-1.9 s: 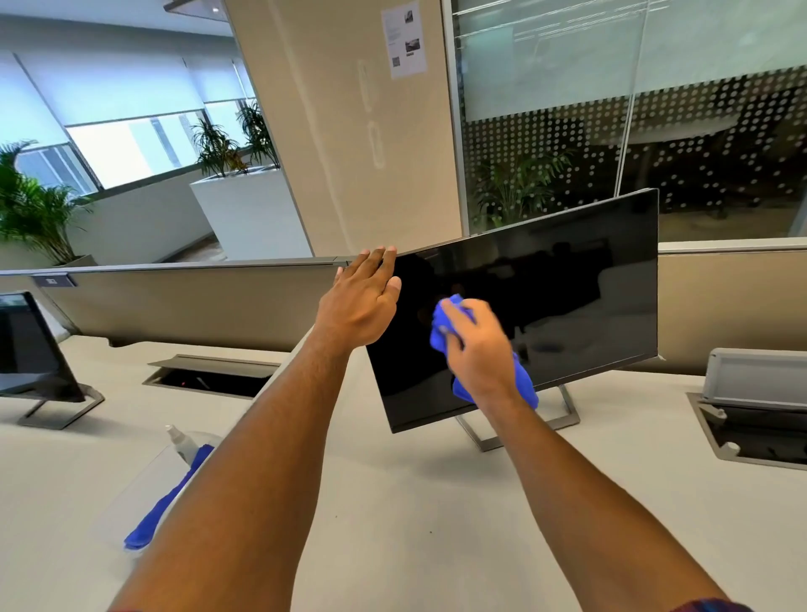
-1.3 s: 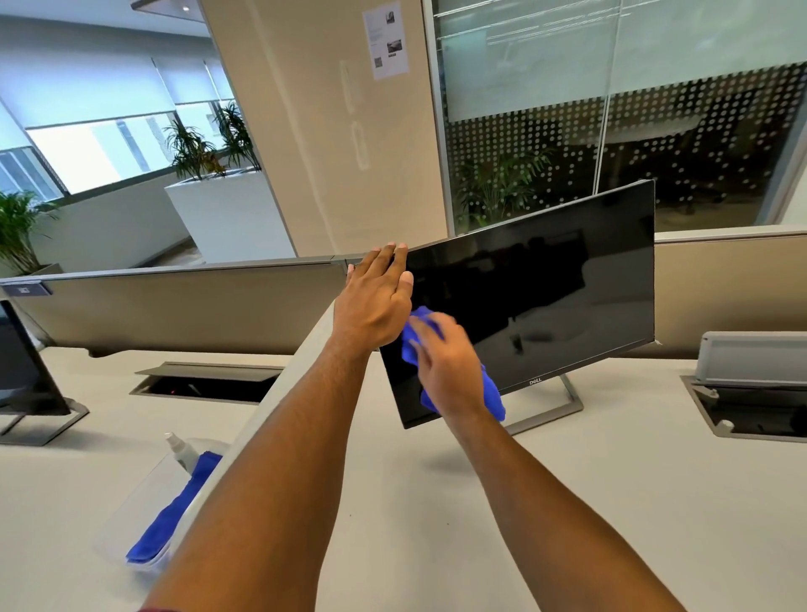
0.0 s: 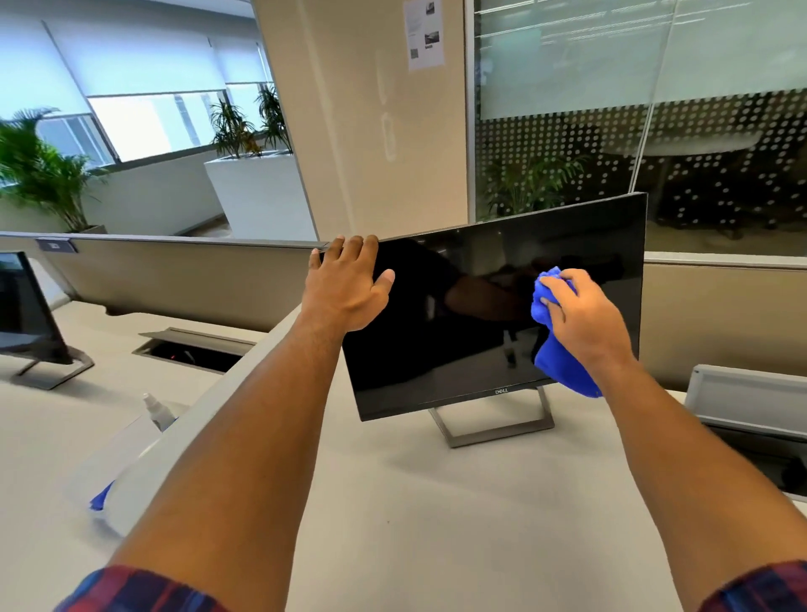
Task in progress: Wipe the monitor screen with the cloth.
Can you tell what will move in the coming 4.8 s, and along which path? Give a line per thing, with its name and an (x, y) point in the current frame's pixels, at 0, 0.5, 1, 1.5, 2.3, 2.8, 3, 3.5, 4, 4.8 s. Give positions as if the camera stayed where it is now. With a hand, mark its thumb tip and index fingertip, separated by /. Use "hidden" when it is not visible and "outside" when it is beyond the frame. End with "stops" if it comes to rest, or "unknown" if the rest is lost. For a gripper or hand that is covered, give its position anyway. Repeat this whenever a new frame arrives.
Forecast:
blue microfiber cloth: (559, 341) (602, 338) (546, 357) (432, 360) (393, 389) (463, 396) (490, 381) (569, 352) (609, 349) (439, 377)
left hand: (387, 270)/(372, 239) (387, 278)/(371, 235) (387, 276)/(371, 234) (382, 275)/(367, 237) (373, 279)/(363, 238) (374, 279)/(364, 237) stops
right hand: (562, 299)/(561, 282) (631, 289)/(639, 276) (561, 304)/(570, 292) (422, 331)/(425, 313) (375, 360)/(368, 337) (462, 358)/(460, 343) (490, 344)/(485, 332) (565, 308)/(563, 294) (627, 302)/(630, 286) (435, 335)/(438, 322)

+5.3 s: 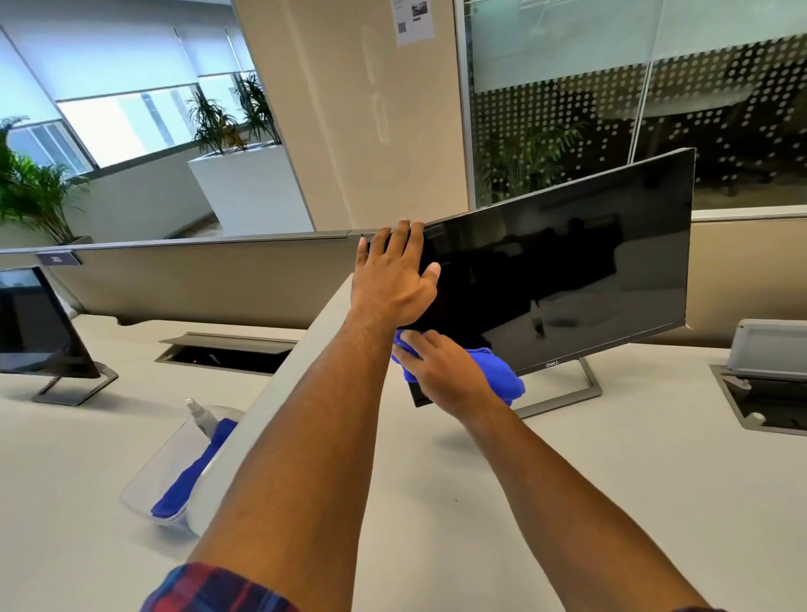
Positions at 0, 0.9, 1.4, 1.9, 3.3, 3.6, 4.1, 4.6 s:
blue microfiber cloth: (473, 368) (556, 347) (618, 337) (654, 327) (448, 371) (464, 391) (495, 384) (593, 354)
right hand: (418, 362)/(404, 343) (551, 323)/(551, 308) (618, 300)/(617, 288) (667, 282)/(668, 266) (429, 353)/(431, 333) (410, 388)/(400, 359) (492, 353)/(485, 335) (590, 325)/(584, 306)

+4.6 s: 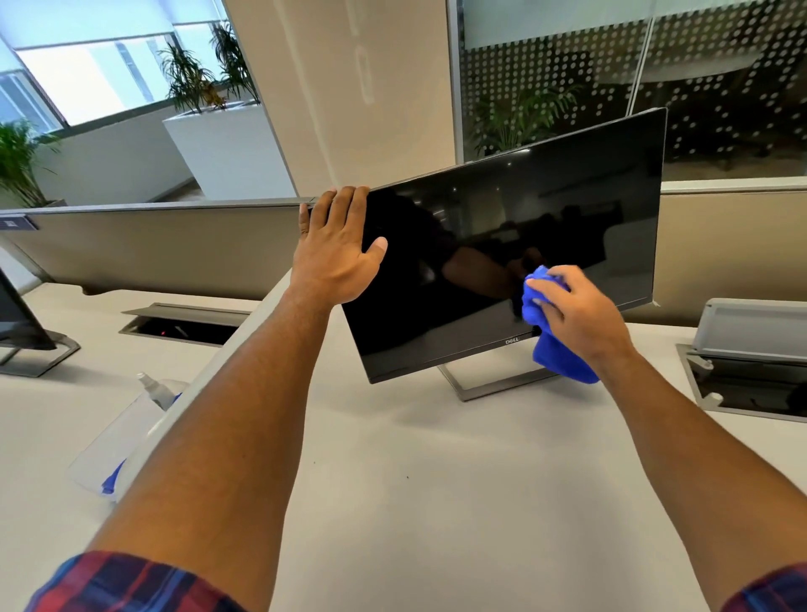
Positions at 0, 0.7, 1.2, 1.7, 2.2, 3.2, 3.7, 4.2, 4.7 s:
blue microfiber cloth: (552, 332) (633, 312) (562, 340) (474, 347) (420, 344) (465, 373) (496, 352) (567, 338) (614, 334)
right hand: (551, 302)/(546, 282) (654, 263)/(656, 247) (578, 294)/(587, 280) (481, 305)/(486, 291) (411, 345)/(415, 311) (430, 383)/(401, 362) (494, 357)/(476, 327) (574, 321)/(569, 297) (626, 308)/(628, 284)

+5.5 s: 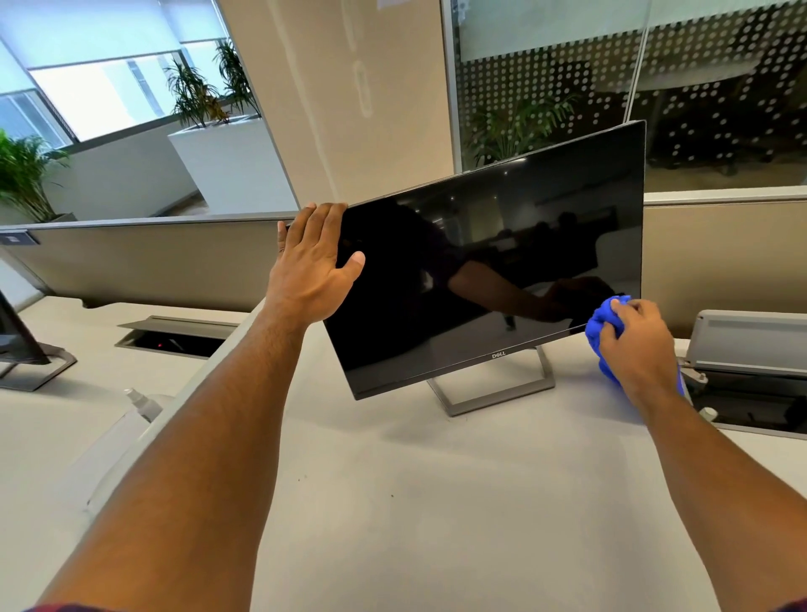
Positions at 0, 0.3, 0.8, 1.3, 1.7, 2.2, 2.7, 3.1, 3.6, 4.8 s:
blue microfiber cloth: (608, 343) (547, 367) (511, 374) (397, 395) (435, 398) (462, 393) (459, 379) (518, 375) (578, 360) (577, 391)
right hand: (615, 326)/(621, 311) (551, 335)/(557, 316) (522, 350)/(532, 339) (376, 410)/(358, 376) (399, 410)/(374, 386) (421, 396)/(396, 369) (425, 378)/(434, 348) (519, 350)/(515, 326) (595, 315)/(597, 295) (544, 370)/(543, 345)

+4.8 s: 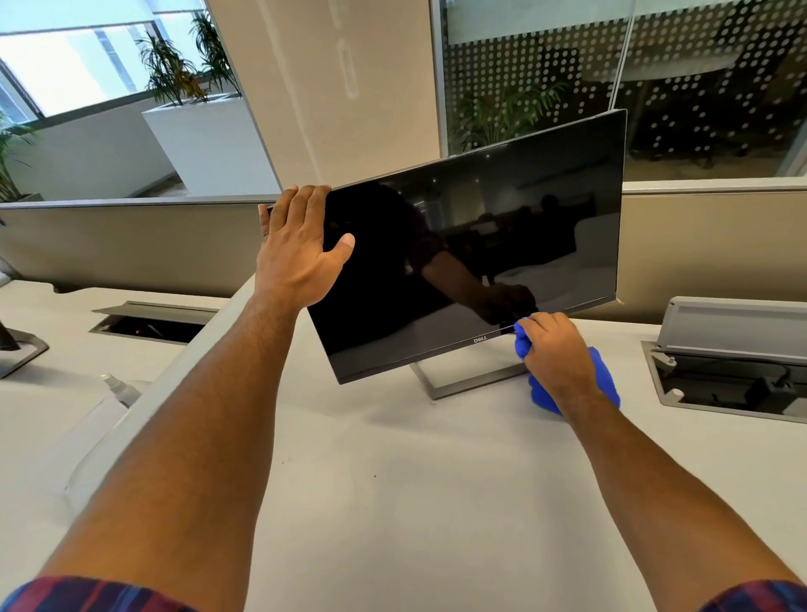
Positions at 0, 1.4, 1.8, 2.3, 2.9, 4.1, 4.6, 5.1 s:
blue microfiber cloth: (557, 372) (586, 358) (559, 373) (549, 365) (552, 361) (401, 405) (421, 399) (492, 378)
right hand: (526, 352)/(525, 328) (604, 305)/(609, 306) (525, 342)/(533, 326) (560, 324)/(557, 305) (531, 335)/(533, 327) (353, 412)/(347, 390) (383, 409)/(368, 378) (457, 372)/(447, 352)

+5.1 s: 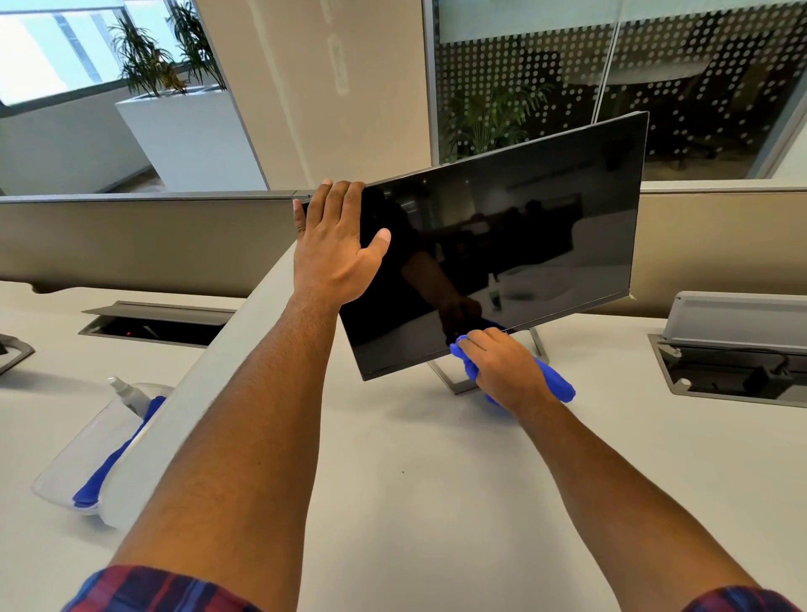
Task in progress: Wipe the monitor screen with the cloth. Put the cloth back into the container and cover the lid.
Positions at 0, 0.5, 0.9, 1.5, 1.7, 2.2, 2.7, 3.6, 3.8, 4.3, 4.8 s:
blue microfiber cloth: (514, 374) (579, 359) (619, 349) (618, 333) (589, 371) (566, 517) (548, 522) (586, 589) (583, 603) (583, 579) (598, 611)
left hand: (380, 227)/(356, 180) (380, 228)/(356, 180) (381, 228)/(357, 180) (385, 241)/(354, 178) (393, 252)/(358, 181) (493, 452)/(489, 416) outside/(549, 547) outside outside (581, 582)/(552, 573) (592, 579)/(594, 589)
right hand: (479, 368)/(468, 349) (560, 346)/(555, 324) (628, 320)/(627, 305) (642, 304)/(634, 280) (616, 331)/(609, 308) (560, 430)/(563, 412) outside/(548, 552) outside outside (599, 566)/(613, 531) outside/(590, 564)

